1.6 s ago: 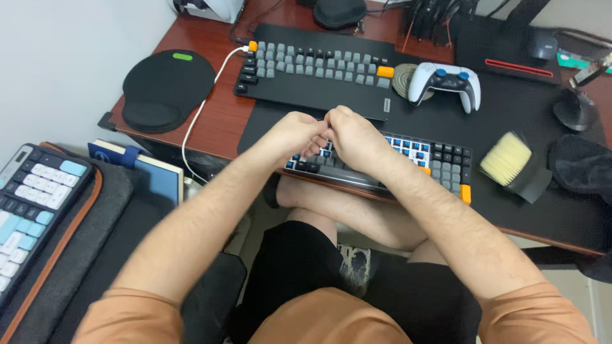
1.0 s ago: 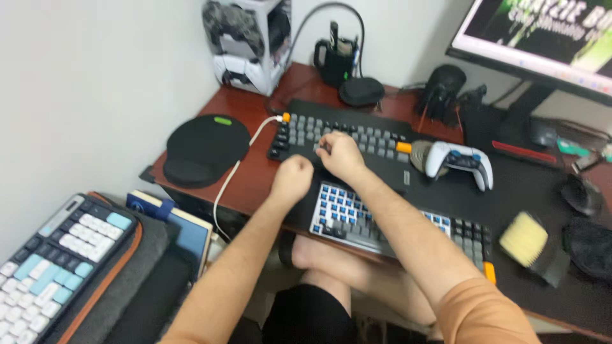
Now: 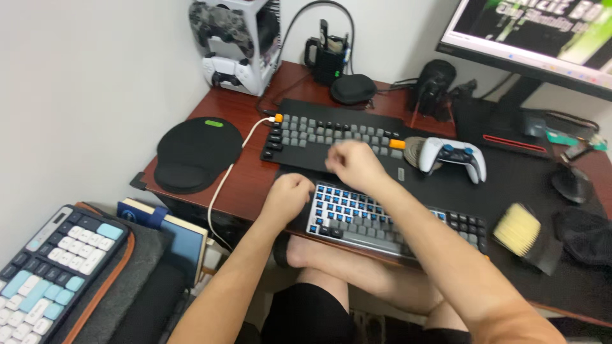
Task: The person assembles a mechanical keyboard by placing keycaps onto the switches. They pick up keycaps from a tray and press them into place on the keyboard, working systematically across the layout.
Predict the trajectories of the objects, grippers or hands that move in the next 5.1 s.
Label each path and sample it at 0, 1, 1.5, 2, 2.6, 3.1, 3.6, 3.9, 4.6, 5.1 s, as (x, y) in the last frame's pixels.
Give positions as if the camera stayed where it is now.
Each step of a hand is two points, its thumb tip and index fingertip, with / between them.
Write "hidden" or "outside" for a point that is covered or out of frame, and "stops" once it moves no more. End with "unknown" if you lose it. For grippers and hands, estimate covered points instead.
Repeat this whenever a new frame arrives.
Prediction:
gray keycap: hidden hidden hidden hidden (348, 194) (314, 153) stops
left hand: (310, 182)/(312, 188) (359, 214)/(347, 226) (363, 210)/(346, 222) (353, 215)/(347, 214) (342, 187)/(341, 196) (301, 167)/(302, 164) (304, 167)/(305, 166) (304, 167)/(305, 169) (354, 217)/(347, 223) (367, 217)/(354, 227)
right hand: (327, 166)/(331, 161) (362, 230)/(362, 224) (367, 237)/(360, 222) (363, 229)/(357, 221) (348, 200)/(349, 194) (317, 153)/(318, 149) (313, 154)/(316, 149) (315, 158)/(319, 147) (366, 233)/(367, 224) (368, 229)/(364, 227)

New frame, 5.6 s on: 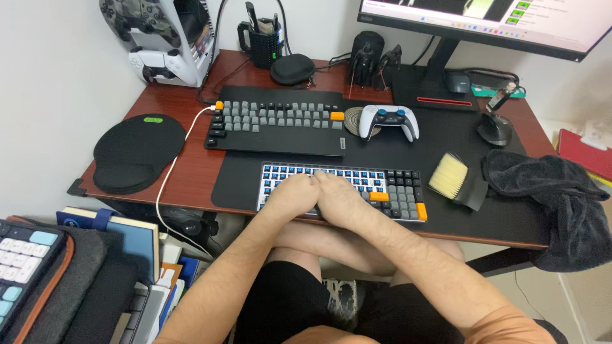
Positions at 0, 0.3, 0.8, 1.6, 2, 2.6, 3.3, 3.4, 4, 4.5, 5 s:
gray keycap: hidden hidden (294, 158) (270, 129) stops
gray keycap: hidden hidden hidden hidden hidden hidden hidden hidden hidden (306, 159) (280, 132)
left hand: (310, 191)/(308, 188) (317, 175)/(312, 187) (290, 155)/(290, 155) (263, 139)/(267, 140) (262, 140)/(266, 140) (307, 172)/(304, 180) (322, 184)/(322, 196) (321, 181)/(321, 193) (321, 172)/(321, 192) (300, 160)/(302, 170) (268, 136)/(268, 140)
right hand: (320, 199)/(314, 187) (325, 191)/(321, 183) (294, 168)/(294, 159) (274, 134)/(275, 128) (274, 137)/(275, 130) (321, 183)/(320, 175) (329, 197)/(329, 194) (329, 197)/(330, 193) (335, 199)/(331, 189) (307, 165)/(307, 158) (283, 139)/(285, 130)

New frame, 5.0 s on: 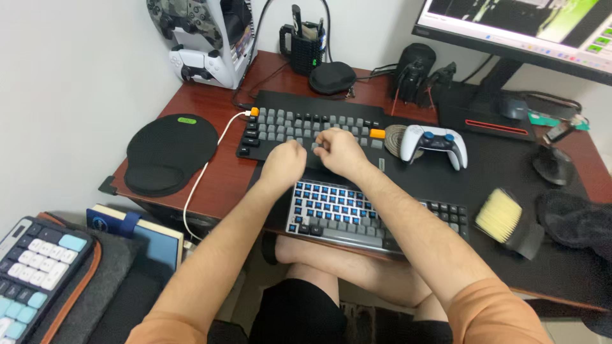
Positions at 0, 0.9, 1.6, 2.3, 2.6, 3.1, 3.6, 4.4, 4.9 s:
gray keycap: hidden hidden hidden hidden hidden (361, 197) (327, 152) (319, 143) (319, 143)
left hand: (301, 148)/(301, 151) (302, 154)/(302, 149) (359, 208)/(352, 212) (366, 202)/(364, 216) (359, 195)/(359, 216) (356, 194)/(357, 205) (310, 150)/(312, 152) (319, 163)/(321, 165) (369, 210)/(360, 215)
right hand: (317, 153)/(321, 144) (322, 151)/(326, 140) (369, 229)/(371, 217) (377, 225)/(373, 219) (374, 225)/(371, 216) (369, 210)/(365, 201) (329, 157)/(331, 150) (332, 156)/(335, 146) (379, 229)/(381, 219)

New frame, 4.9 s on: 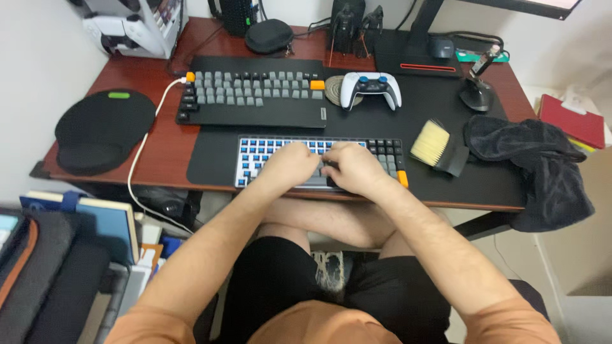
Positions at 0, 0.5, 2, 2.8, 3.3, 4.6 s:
left hand: (314, 156)/(308, 163) (325, 147)/(325, 164) (258, 113)/(260, 108) (259, 112)/(260, 106) (312, 148)/(305, 158) (338, 147)/(326, 169)
right hand: (323, 170)/(324, 161) (331, 167)/(326, 161) (280, 107)/(279, 97) (276, 106)/(277, 94) (331, 161)/(331, 152) (340, 173)/(336, 169)

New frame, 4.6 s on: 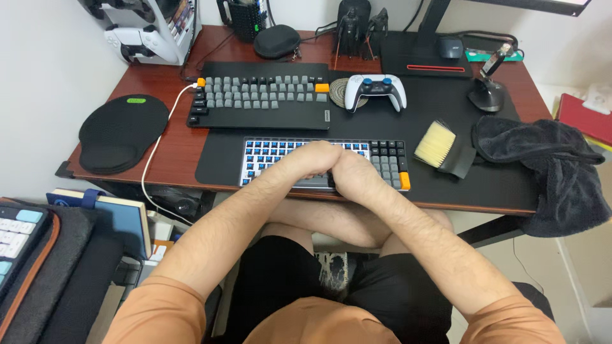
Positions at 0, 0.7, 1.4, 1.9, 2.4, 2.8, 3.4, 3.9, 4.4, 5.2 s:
gray keycap: hidden (329, 115) (292, 106) (285, 105) stops
gray keycap: hidden hidden hidden hidden hidden hidden hidden hidden (331, 121) (292, 104)
left hand: (337, 148)/(326, 170) (326, 118)/(329, 124) (269, 113)/(272, 118) (269, 115)/(270, 122) (291, 138)/(289, 146) (331, 156)/(323, 163) (340, 148)/(342, 161) (337, 142)/(342, 159) (331, 123)/(334, 126) (263, 102)/(270, 110)
right hand: (340, 173)/(336, 169) (328, 124)/(330, 121) (294, 112)/(298, 104) (287, 109)/(289, 103) (311, 124)/(313, 119) (337, 168)/(337, 159) (349, 170)/(344, 162) (348, 167)/(342, 160) (331, 127)/(332, 123) (293, 106)/(294, 101)

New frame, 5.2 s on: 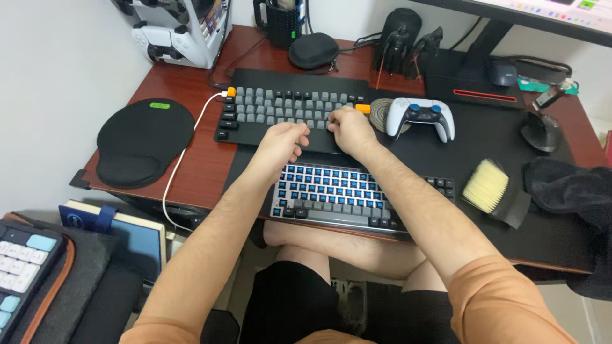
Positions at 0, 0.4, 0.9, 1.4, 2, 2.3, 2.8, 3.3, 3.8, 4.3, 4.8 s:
gray keycap: hidden hidden hidden hidden hidden (392, 175) (363, 151) (337, 127) stops
left hand: (303, 125)/(309, 133) (312, 136)/(318, 145) (382, 192)/(374, 203) (404, 191)/(398, 206) (395, 176)/(391, 197) (390, 166)/(385, 183) (359, 152)/(362, 149) (310, 129)/(316, 131) (314, 136)/(320, 141) (378, 194)/(371, 198) (409, 194)/(389, 207)
right hand: (331, 126)/(332, 121) (342, 128)/(343, 119) (391, 211)/(390, 201) (400, 207)/(394, 201) (400, 207)/(395, 200) (399, 188)/(397, 183) (363, 165)/(363, 157) (339, 129)/(342, 123) (341, 128)/(344, 120) (404, 207)/(402, 195) (409, 207)/(408, 205)

